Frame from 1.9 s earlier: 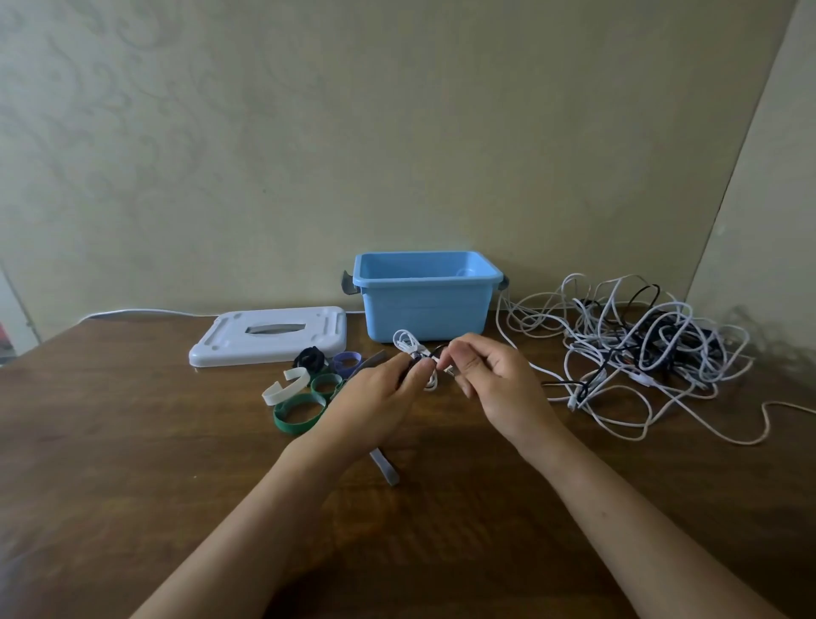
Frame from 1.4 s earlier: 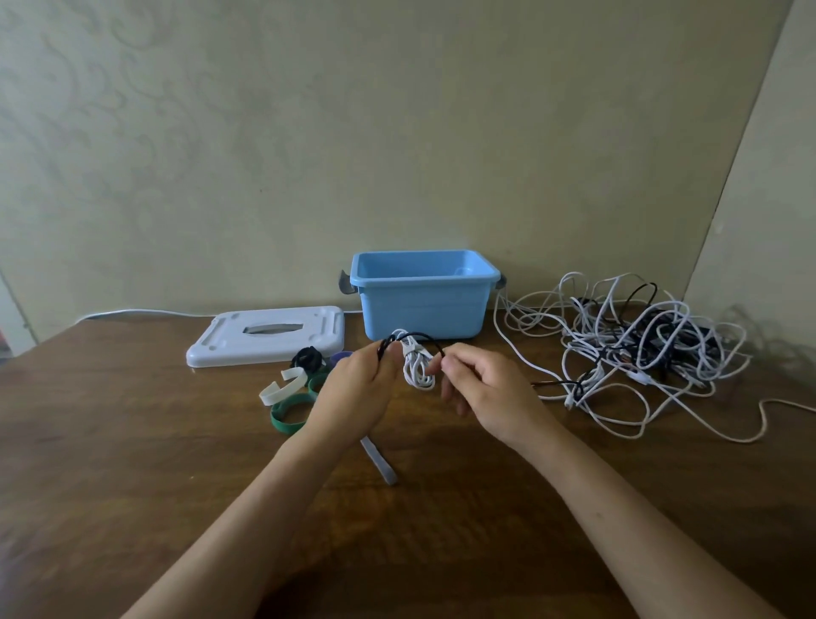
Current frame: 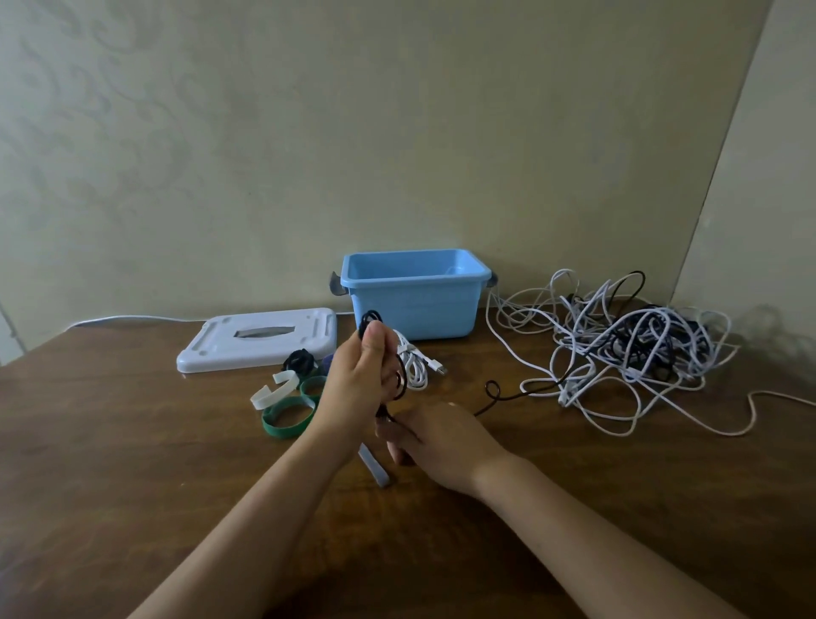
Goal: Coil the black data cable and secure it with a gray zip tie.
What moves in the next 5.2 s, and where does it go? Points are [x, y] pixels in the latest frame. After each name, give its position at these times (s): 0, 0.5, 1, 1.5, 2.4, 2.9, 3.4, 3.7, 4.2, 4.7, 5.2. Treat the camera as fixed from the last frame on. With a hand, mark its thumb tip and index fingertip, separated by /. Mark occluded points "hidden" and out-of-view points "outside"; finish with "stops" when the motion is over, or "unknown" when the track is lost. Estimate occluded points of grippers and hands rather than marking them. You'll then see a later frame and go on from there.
black data cable: [374, 319] [388, 334] [391, 348] [392, 347] [387, 361] [374, 327] [362, 319] [384, 333] [423, 360] [374, 339] [375, 333]
left hand: [377, 317]/[398, 349] [393, 330]/[392, 375] [397, 344]/[398, 376] [404, 351]/[396, 378] [381, 322]/[386, 357] [386, 322]/[403, 356] [376, 315]/[369, 361] [396, 331]/[386, 344] [437, 366]/[422, 373] [390, 329]/[386, 363] [390, 331]/[397, 357]
right hand: [376, 415]/[400, 460] [420, 387]/[437, 395] [443, 341]/[451, 370] [448, 329]/[446, 365] [410, 366]/[401, 373] [379, 408]/[386, 448] [449, 362]/[462, 395] [456, 330]/[457, 359] [462, 319]/[449, 355] [433, 341]/[425, 370] [397, 371]/[393, 388]

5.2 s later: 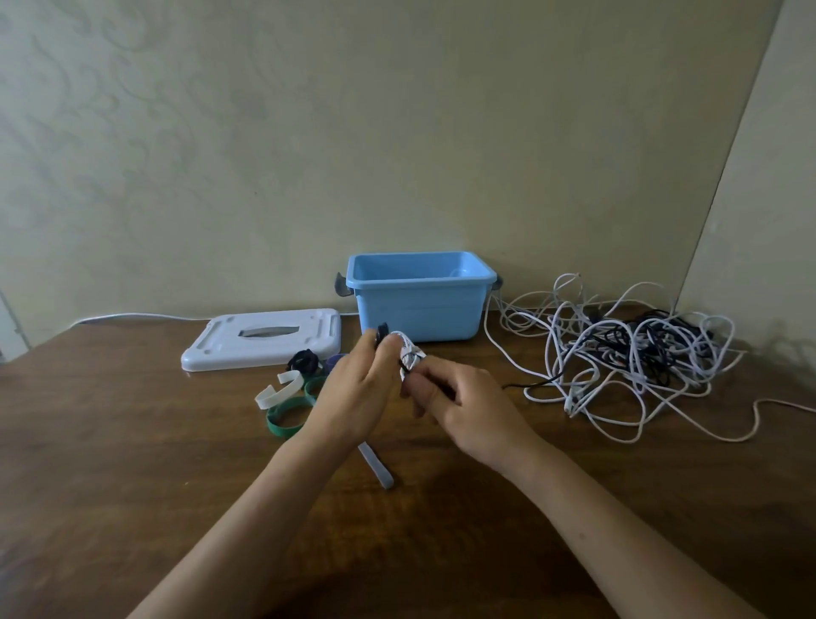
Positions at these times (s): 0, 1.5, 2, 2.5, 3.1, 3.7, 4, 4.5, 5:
black data cable: [381, 334] [373, 329] [414, 359] [384, 344] [389, 368] [397, 366] [397, 345] [452, 377] [437, 385]
left hand: [396, 333]/[402, 358] [392, 324]/[383, 364] [428, 359]/[415, 373] [402, 332]/[402, 371] [396, 320]/[398, 366] [389, 308]/[409, 353] [415, 343]/[410, 377] [431, 377]/[420, 401] [434, 399]/[434, 387]
right hand: [403, 373]/[399, 390] [469, 343]/[479, 376] [481, 316]/[468, 345] [439, 344]/[415, 362] [386, 401]/[383, 423] [397, 416]/[412, 453] [425, 382]/[421, 377] [420, 357]/[421, 370] [411, 371]/[422, 389]

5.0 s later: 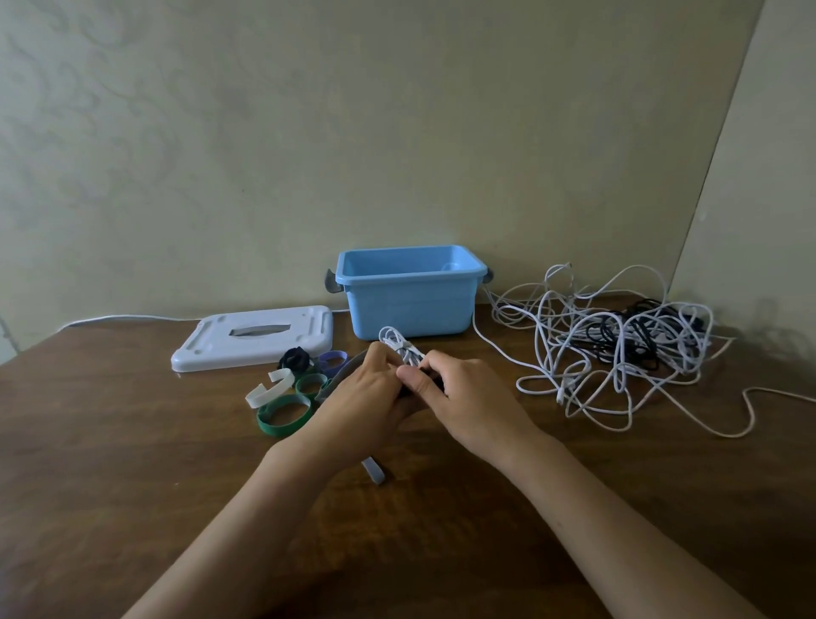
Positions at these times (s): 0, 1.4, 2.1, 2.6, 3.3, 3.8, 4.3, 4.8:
black data cable: [427, 379] [416, 380] [385, 362] [282, 342] [302, 359] [300, 359] [304, 360] [331, 362]
gray cable tie strap: [372, 470] [372, 470] [372, 470] [346, 429] [363, 426] [370, 430] [369, 369] [405, 405]
left hand: [424, 393]/[425, 381] [427, 388]/[427, 379] [386, 364]/[385, 369] [282, 354]/[276, 374] [311, 371]/[308, 385] [309, 371]/[309, 383] [313, 372]/[312, 384] [334, 374]/[325, 391]
right hand: [400, 365]/[412, 384] [411, 352]/[423, 385] [397, 340]/[392, 364] [354, 451]/[352, 420] [397, 442]/[391, 424] [409, 420]/[405, 408] [411, 386]/[408, 381] [411, 367]/[426, 335]

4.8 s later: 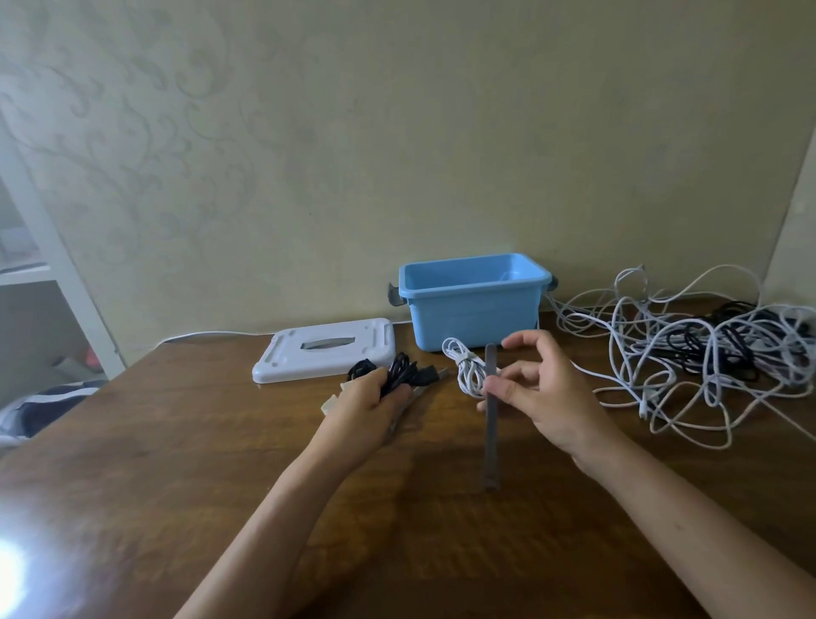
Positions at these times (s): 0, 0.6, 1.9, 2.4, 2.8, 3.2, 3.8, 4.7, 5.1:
black data cable: [403, 374] [476, 411] [475, 353] [510, 399] [520, 428] [516, 432] [507, 435] [519, 430] [522, 428]
gray cable tie strap: [491, 419] [535, 410] [487, 394] [487, 386] [505, 401] [503, 405] [497, 412] [509, 413] [517, 424]
left hand: [406, 386]/[399, 403] [487, 390]/[492, 402] [461, 352]/[469, 371] [494, 381]/[488, 399] [508, 399]/[510, 425] [505, 398]/[496, 431] [501, 397]/[492, 428] [513, 403]/[503, 388] [508, 404]/[506, 410]
right hand: [484, 379]/[497, 347] [489, 375]/[485, 369] [476, 408]/[478, 396] [515, 386]/[495, 380] [498, 377]/[502, 343] [500, 389]/[497, 376] [502, 394]/[493, 383] [502, 389]/[503, 389] [502, 384]/[503, 388]

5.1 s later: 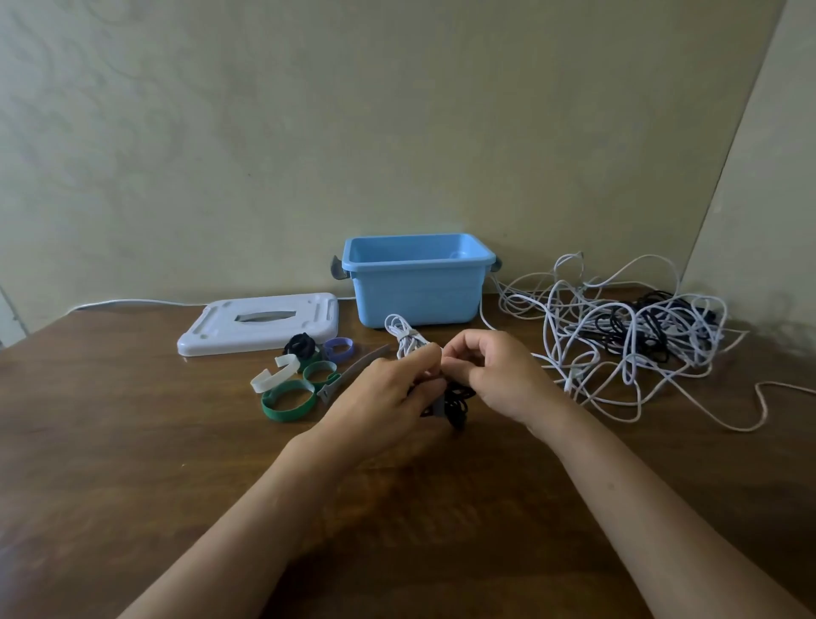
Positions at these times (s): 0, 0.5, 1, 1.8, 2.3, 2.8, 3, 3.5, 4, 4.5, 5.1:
black data cable: [451, 402] [483, 404] [472, 411] [467, 405] [467, 399] [455, 392] [459, 391] [435, 392] [430, 397] [426, 383] [430, 367]
gray cable tie strap: [440, 396] [466, 368] [462, 367] [460, 378] [460, 364] [448, 368] [449, 376] [451, 386] [457, 382] [448, 378] [450, 369]
left hand: [440, 379]/[437, 384] [465, 411]/[490, 406] [460, 406]/[460, 408] [456, 408]/[455, 409] [457, 387]/[449, 391] [448, 389]/[446, 391] [451, 399]/[446, 391] [453, 403]/[442, 386] [450, 377]/[451, 394] [443, 391]/[433, 381] [426, 357]/[426, 354]
right hand: [436, 359]/[437, 363] [457, 337]/[457, 344] [447, 336]/[449, 335] [440, 353]/[448, 358] [446, 337]/[449, 345] [435, 345]/[439, 347] [433, 348]/[439, 351] [434, 354]/[437, 370] [435, 344]/[438, 350] [433, 351]/[435, 365] [436, 346]/[441, 352]

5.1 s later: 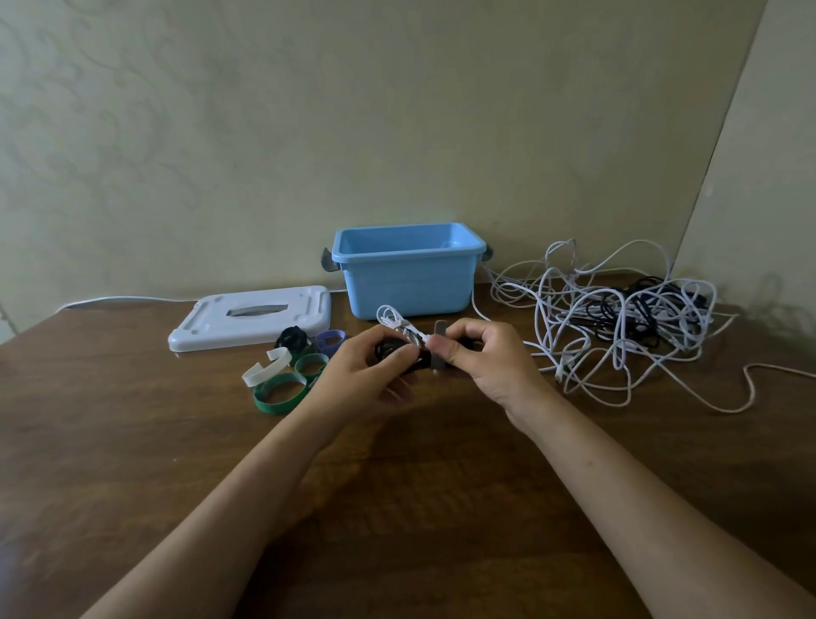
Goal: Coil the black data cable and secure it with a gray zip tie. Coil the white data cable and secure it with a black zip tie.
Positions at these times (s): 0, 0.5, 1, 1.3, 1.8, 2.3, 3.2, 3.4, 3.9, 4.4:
black data cable: [418, 356] [416, 368] [419, 369] [418, 371] [425, 385] [407, 348] [442, 309] [435, 328] [449, 330] [449, 330]
gray cable tie strap: [439, 357] [439, 371] [438, 371] [435, 370] [445, 386] [423, 340] [443, 304] [440, 310] [432, 326] [432, 326]
left hand: [416, 346]/[416, 344] [418, 383]/[425, 363] [416, 379]/[423, 358] [418, 368]/[417, 362] [431, 382]/[429, 377] [398, 361]/[407, 336] [393, 352]/[393, 337] [389, 352]/[392, 339] [396, 359]/[405, 350] [410, 372]/[421, 363]
right hand: [426, 336]/[431, 342] [421, 348]/[424, 341] [427, 354]/[431, 349] [426, 353]/[430, 351] [435, 383]/[429, 354] [436, 334]/[430, 332] [436, 306]/[447, 304] [424, 309]/[431, 304] [549, 354]/[538, 346] [564, 375]/[565, 367]

